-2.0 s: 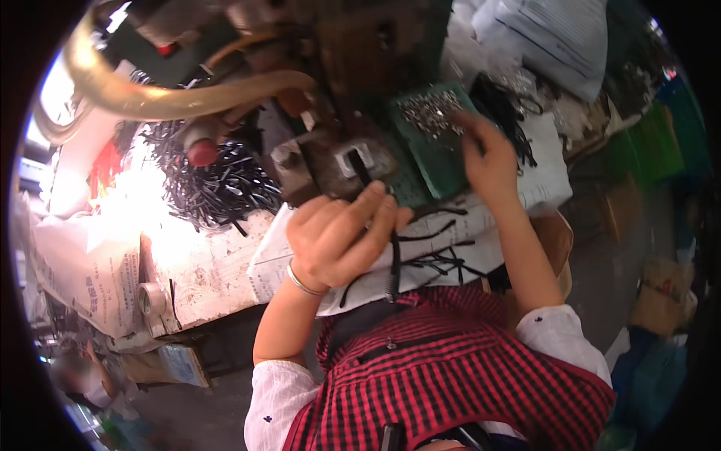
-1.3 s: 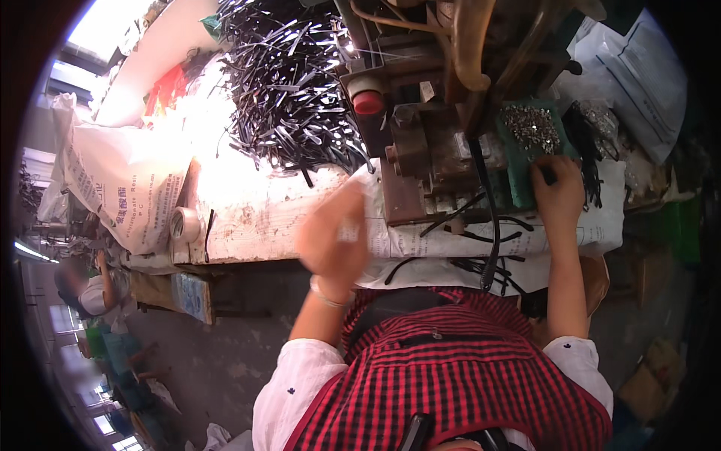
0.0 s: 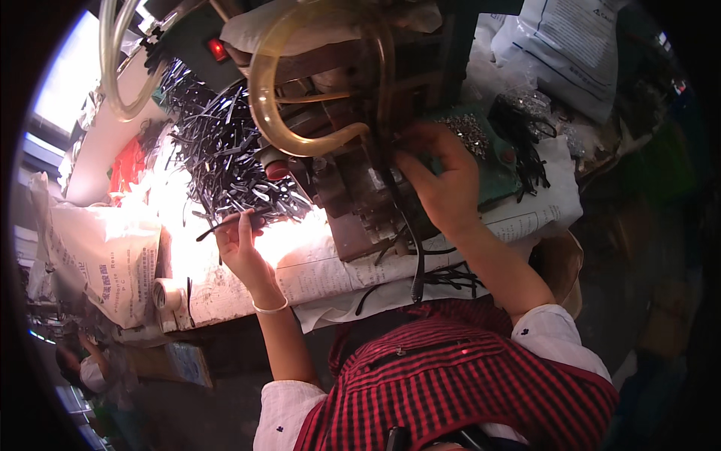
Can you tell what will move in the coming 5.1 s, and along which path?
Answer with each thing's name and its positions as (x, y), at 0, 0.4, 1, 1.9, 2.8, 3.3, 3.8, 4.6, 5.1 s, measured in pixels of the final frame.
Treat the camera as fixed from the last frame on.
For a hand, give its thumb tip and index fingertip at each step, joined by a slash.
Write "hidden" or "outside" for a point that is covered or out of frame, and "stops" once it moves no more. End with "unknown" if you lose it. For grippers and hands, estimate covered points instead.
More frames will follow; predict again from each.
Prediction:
black eyeglass temple arm: (231, 221) (352, 281) (453, 227) (484, 206) hidden hidden hidden hidden hidden
black eyeglass temple arm: hidden hidden hidden (217, 228) (256, 242) (246, 231) (225, 203) (353, 254) (413, 235)
left hand: (238, 212)/(237, 214) (370, 229)/(364, 223) (411, 225)/(415, 215) (204, 228)/(202, 220) (305, 221)/(305, 209) (222, 233)/(235, 208) (242, 191)/(243, 171) (365, 236)/(364, 225) (418, 228)/(418, 218)
right hand: (400, 154)/(404, 132) (394, 191)/(396, 125) (473, 167)/(472, 157) (490, 152)/(487, 143) (412, 138)/(411, 123) (381, 163)/(378, 124) (376, 171)/(391, 115) (409, 154)/(387, 112) (490, 145)/(492, 130)

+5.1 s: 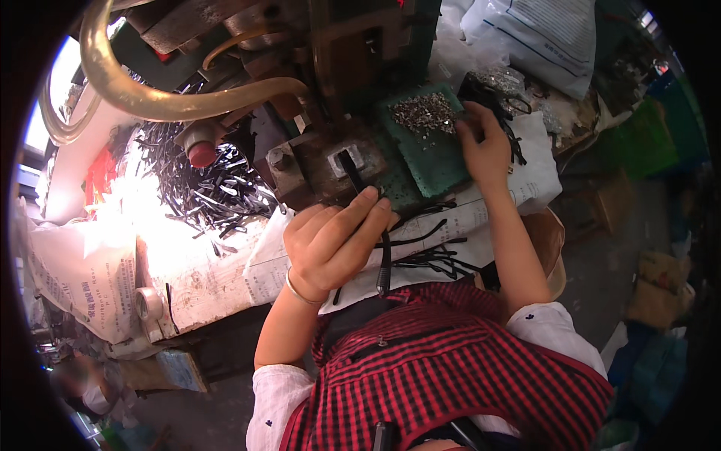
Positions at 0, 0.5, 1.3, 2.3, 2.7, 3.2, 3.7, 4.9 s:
black eyeglass temple arm: (381, 223) (392, 210) (392, 210) hidden hidden hidden hidden hidden
black eyeglass temple arm: hidden hidden (194, 229) (260, 257) (380, 221) (386, 219) (386, 219) hidden
left hand: (386, 215)/(384, 205) (334, 251)/(332, 242) (215, 226)/(214, 230) (278, 219)/(260, 217) (384, 206)/(376, 205) (352, 245)/(347, 234) (285, 200)/(264, 182) (281, 197)/(273, 176)
right hand: (461, 124)/(463, 109) (446, 145)/(446, 139) (438, 129)/(436, 119) (350, 154)/(358, 101) (453, 118)/(456, 95) (445, 152)/(447, 146) (432, 142)/(430, 131) (347, 158)/(364, 99)

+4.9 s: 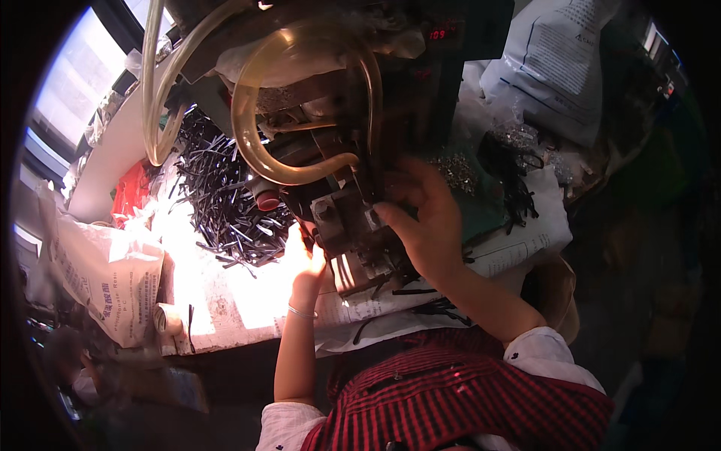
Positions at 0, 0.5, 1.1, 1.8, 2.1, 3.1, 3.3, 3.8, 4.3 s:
black smartphone: (297, 209) (309, 205) (320, 194) (316, 193) (316, 193) (332, 202) (300, 208) stops
left hand: (311, 241)/(305, 221) (315, 242)/(309, 223) (332, 237)/(320, 229) (331, 233)/(316, 223) (333, 233)/(318, 226) (360, 248)/(358, 246) (346, 240)/(319, 221) (174, 187)/(168, 177) (209, 236)/(208, 237)
right hand: (380, 214)/(396, 163) (461, 213)/(459, 202) (445, 185)/(445, 178) (470, 188)/(469, 179) (470, 188)/(469, 178) (506, 195)/(512, 176) (509, 189)/(517, 171) (512, 187)/(520, 173) (494, 189)/(499, 176)

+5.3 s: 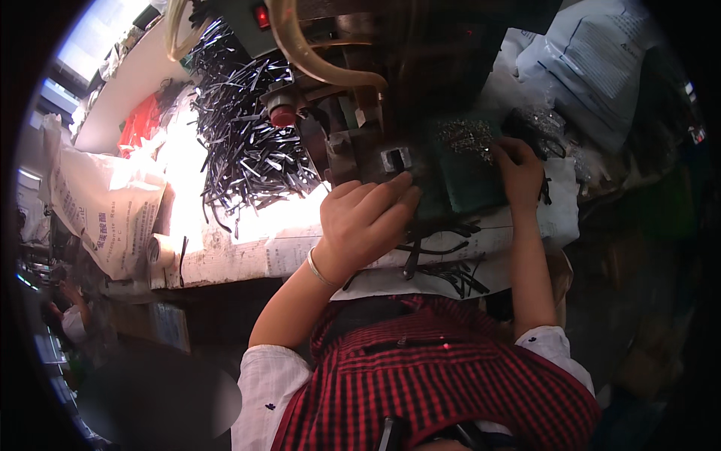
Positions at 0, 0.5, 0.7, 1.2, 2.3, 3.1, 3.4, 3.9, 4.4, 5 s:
black eyeglass temple arm: (412, 214) (443, 204) (443, 204) (443, 204) hidden hidden hidden hidden hidden hidden
glossy eyeglass temple arm: hidden hidden hidden hidden (338, 239) (418, 212) (418, 212) (418, 212) (418, 212) hidden
black smartphone: (313, 141) (313, 141) (313, 141) (313, 141) (313, 141) (313, 141) (326, 137) (328, 136) (322, 156) (318, 149)
left hand: (399, 201)/(412, 194) (348, 226)/(354, 216) (241, 237)/(248, 225) (179, 206)/(179, 207) (366, 208)/(355, 195) (387, 216)/(381, 199) (336, 181)/(324, 164) (338, 175)/(327, 161) (331, 180)/(320, 163) (328, 178)/(320, 165)
right hand: (496, 149)/(498, 142) (494, 166)/(492, 156) (495, 169)/(494, 159) (482, 159)/(481, 150) (400, 163)/(420, 115) (488, 172)/(489, 166) (487, 163)/(487, 154) (479, 153)/(477, 144) (426, 145)/(429, 130) (406, 170)/(422, 119)

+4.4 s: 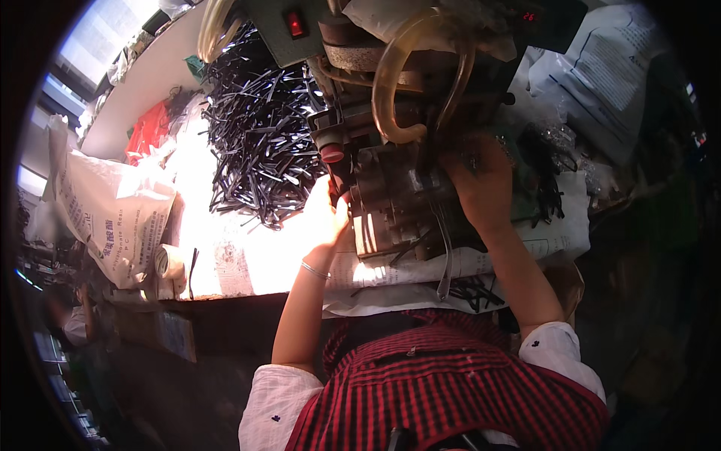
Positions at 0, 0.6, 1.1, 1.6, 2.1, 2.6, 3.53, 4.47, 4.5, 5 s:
black eyeglass temple arm: hidden hidden hidden hidden hidden hidden (418, 272) (443, 227) stops
black smartphone: (338, 171) (334, 165) (337, 161) (348, 150) (353, 146) (356, 149) (335, 159) stops
left hand: (346, 196)/(335, 178) (344, 194)/(336, 180) (345, 195)/(336, 180) (345, 198)/(338, 188) (354, 192)/(339, 180) (355, 193)/(341, 183) (428, 247)/(437, 262) (281, 203)/(278, 199) (266, 194)/(262, 191) (268, 184)/(257, 201)
right hand: (446, 162)/(450, 147) (430, 189)/(446, 138) (505, 199)/(506, 185) (504, 182)/(507, 173) (508, 184)/(507, 176) (510, 186)/(510, 178) (504, 187)/(504, 178) (528, 203)/(528, 193) (526, 199)/(525, 189) (499, 174)/(497, 167)

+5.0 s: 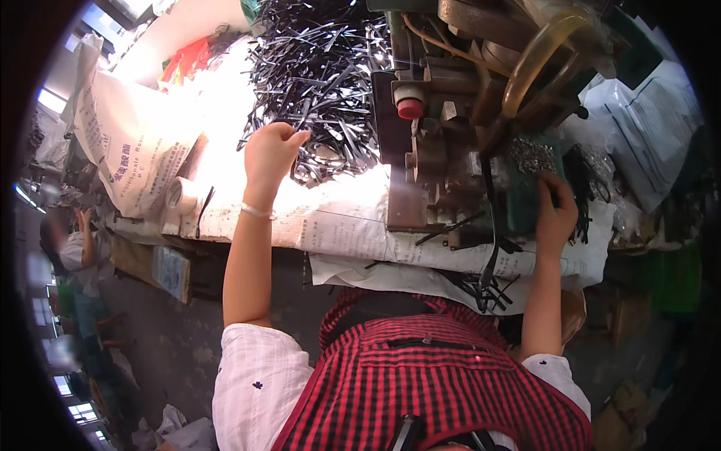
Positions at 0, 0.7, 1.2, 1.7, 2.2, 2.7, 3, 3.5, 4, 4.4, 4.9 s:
black eyeglass temple arm: (282, 133) (299, 118) (477, 233) (492, 226) (494, 225) (494, 225) (494, 225) (494, 225) hidden hidden hidden
black eyeglass temple arm: hidden hidden hidden hidden hidden (218, 122) (267, 141) (355, 187) (491, 226) stops
left hand: (307, 133)/(291, 149) (284, 98)/(299, 102) (472, 215)/(478, 209) (486, 212)/(491, 210) (291, 146)/(281, 139) (229, 127)/(225, 132) (270, 141)/(269, 140) (385, 172)/(379, 163) (493, 227)/(496, 219) (479, 240)/(491, 229) (323, 163)/(330, 158)
right hand: (541, 184)/(541, 176) (493, 158)/(508, 139) (498, 178)/(516, 127) (528, 191)/(533, 186) (541, 185)/(542, 176) (557, 208)/(558, 199) (556, 221)/(557, 211) (490, 158)/(510, 130) (552, 170)/(559, 154) (525, 183)/(528, 181) (538, 176)/(539, 166)

